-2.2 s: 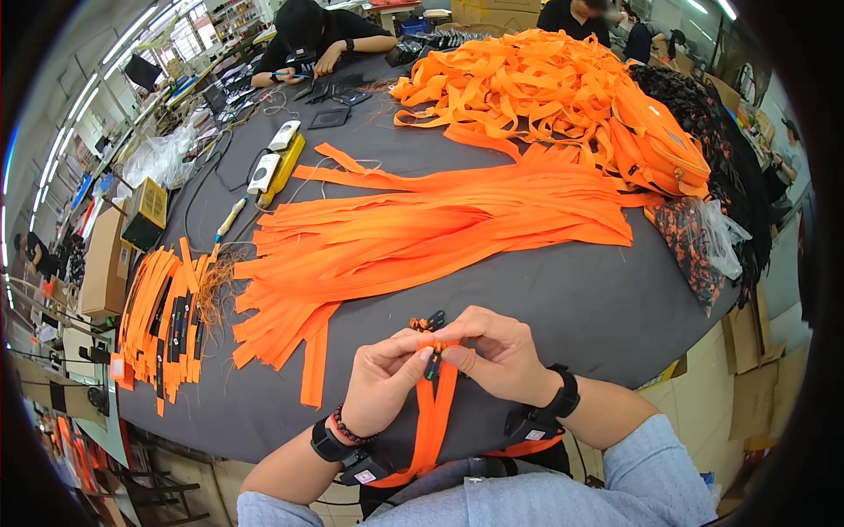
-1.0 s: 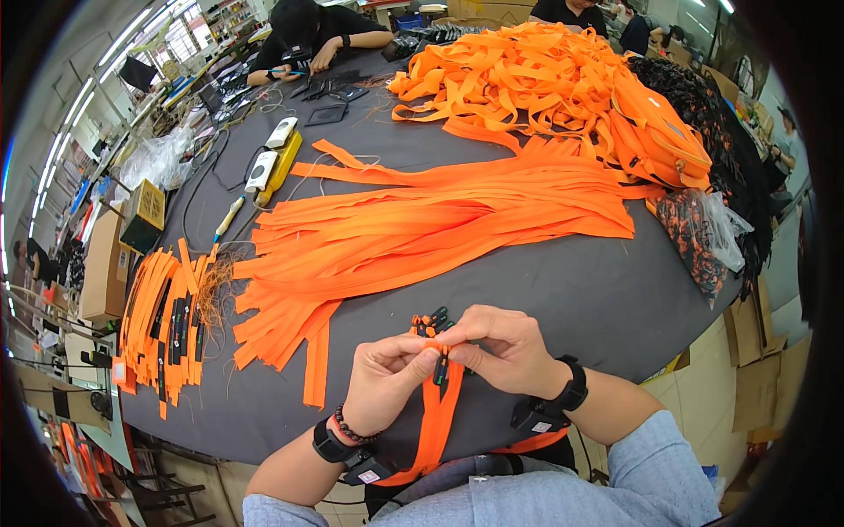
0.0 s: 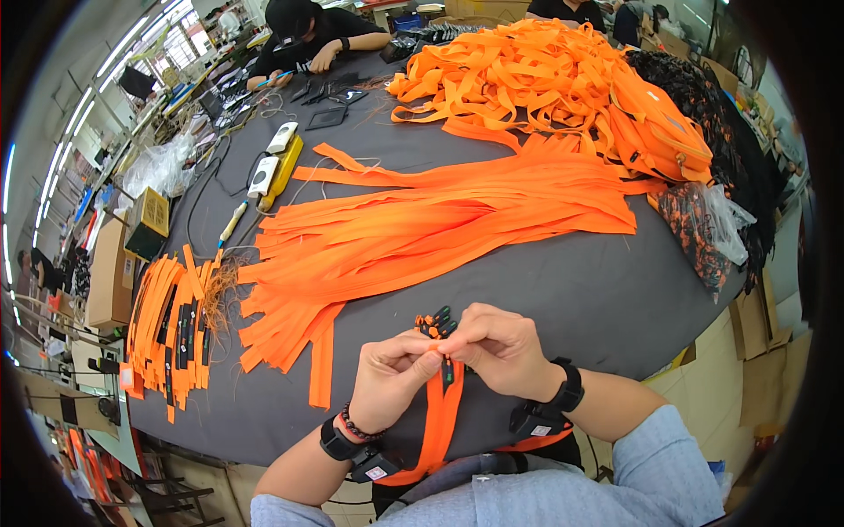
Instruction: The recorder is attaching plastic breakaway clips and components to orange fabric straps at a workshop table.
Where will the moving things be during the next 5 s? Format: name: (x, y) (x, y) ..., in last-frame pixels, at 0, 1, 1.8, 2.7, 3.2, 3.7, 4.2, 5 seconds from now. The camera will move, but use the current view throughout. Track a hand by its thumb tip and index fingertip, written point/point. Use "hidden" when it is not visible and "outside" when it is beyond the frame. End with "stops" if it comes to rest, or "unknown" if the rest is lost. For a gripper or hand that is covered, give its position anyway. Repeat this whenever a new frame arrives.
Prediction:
orange zipper tape: (437, 437) (450, 425) (444, 400) (490, 468) hidden hidden hidden hidden
orange zipper tape: hidden hidden hidden hidden hidden (491, 228) (520, 282) (367, 433)
orange slider with black pull tab: (447, 368) (470, 396) (465, 392) hidden hidden hidden hidden hidden
left hand: (436, 358)/(444, 349) (462, 373)/(460, 373) (458, 373)/(458, 389) (367, 515)/(368, 492) unknown
right hand: (450, 355)/(444, 345) (485, 294)/(480, 300) (523, 234)/(517, 242) (649, 395)/(659, 382) (572, 229)/(567, 232) (557, 205)/(563, 222) (607, 278)/(591, 249) (440, 351)/(444, 287)

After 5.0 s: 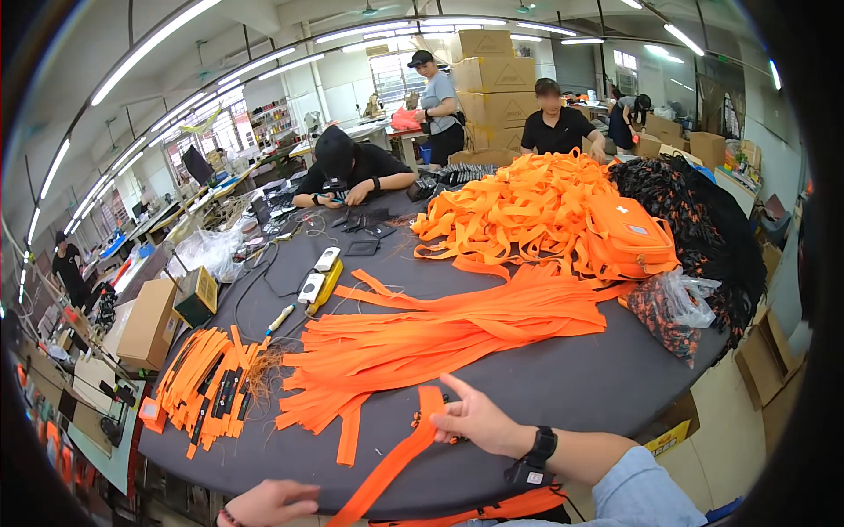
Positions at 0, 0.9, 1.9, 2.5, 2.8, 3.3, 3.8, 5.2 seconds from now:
orange zipper tape: (380, 477) (429, 469) (424, 473) (416, 473) (421, 466) (423, 468) (415, 471) (423, 464)
orange slider with black pull tab: hidden hidden hidden hidden hidden hidden (455, 434) (447, 403)
left hand: (317, 500)/(324, 491) (440, 413)/(444, 411) (438, 406)/(444, 403) (429, 400)/(429, 394) (439, 408)/(439, 401) (442, 413)/(446, 399) (425, 398)/(428, 388) (441, 412)/(443, 400)
right hand: (440, 415)/(447, 378) (449, 399)/(445, 401) (458, 390)/(458, 391) (478, 429)/(475, 420) (461, 419)/(460, 415) (456, 407)/(459, 402) (460, 443)/(457, 429) (457, 405)/(450, 393)

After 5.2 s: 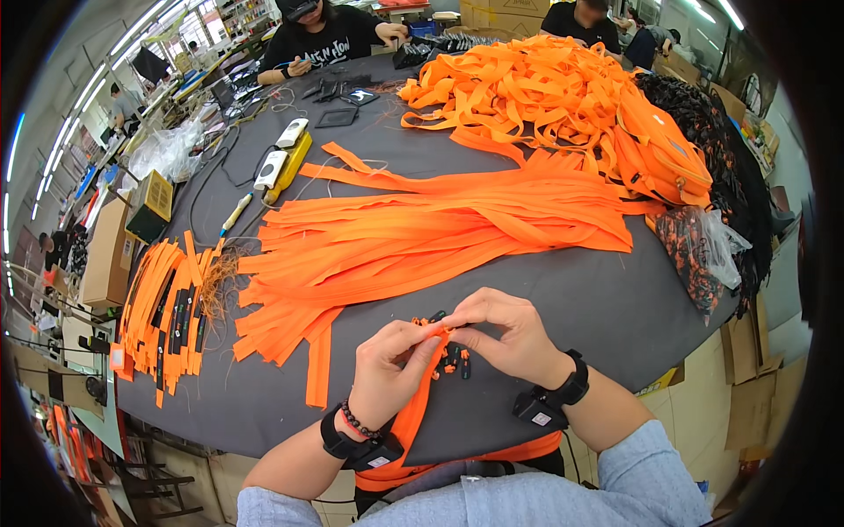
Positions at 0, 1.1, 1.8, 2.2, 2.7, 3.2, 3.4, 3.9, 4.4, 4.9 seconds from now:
orange zipper tape: (410, 419) (410, 417) (430, 430) (431, 432) (425, 431) stops
orange slider with black pull tab: (443, 335) (437, 343) (437, 355) (439, 358) (445, 355) (443, 357) (443, 358) (440, 360) (443, 366) (440, 356)
left hand: (433, 342)/(436, 326) (421, 339)/(431, 329) (419, 348)/(431, 338) (426, 352)/(436, 341) (433, 353)/(445, 334) (434, 351)/(445, 334) (432, 352)/(443, 335) (432, 352)/(444, 338) (432, 356)/(443, 343) (426, 349)/(437, 336)
right hand: (457, 338)/(449, 320) (451, 344)/(444, 327) (453, 352)/(454, 345) (452, 354)/(456, 344) (456, 347)/(445, 330) (455, 349)/(443, 331) (454, 350)/(441, 332) (453, 352)/(442, 328) (453, 354)/(441, 340) (450, 352)/(440, 324)

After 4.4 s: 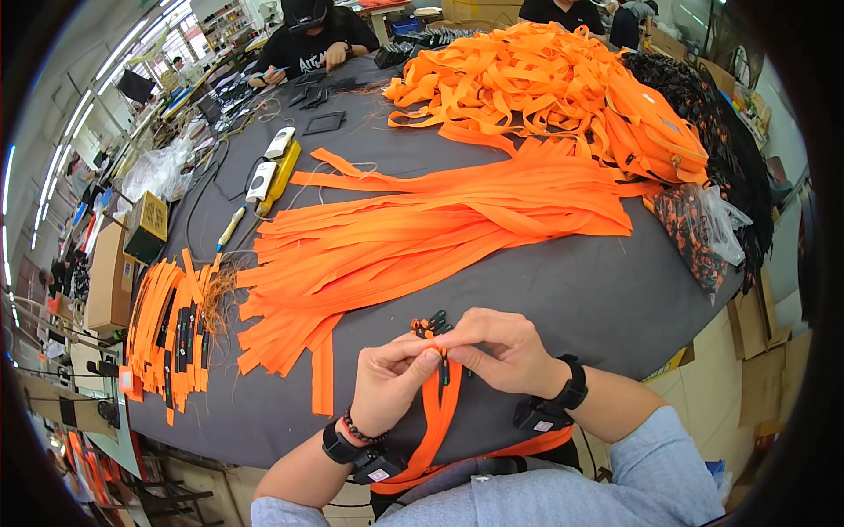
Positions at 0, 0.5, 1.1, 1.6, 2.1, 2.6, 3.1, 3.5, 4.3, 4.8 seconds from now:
left hand: (433, 357)/(444, 344) (426, 351)/(437, 336) (434, 355)/(441, 350) (431, 349)/(436, 341) (451, 359)/(454, 361) (435, 345)/(434, 350) (437, 349)/(438, 349) (436, 354)/(438, 342) (437, 353)/(444, 340) (427, 346)/(439, 339)
right hand: (453, 354)/(440, 342) (451, 353)/(438, 325) (450, 355)/(444, 348) (452, 346)/(450, 341) (470, 309)/(460, 308) (443, 356)/(432, 341) (459, 333)/(451, 323) (454, 348)/(447, 337) (461, 350)/(449, 336) (457, 355)/(442, 331)

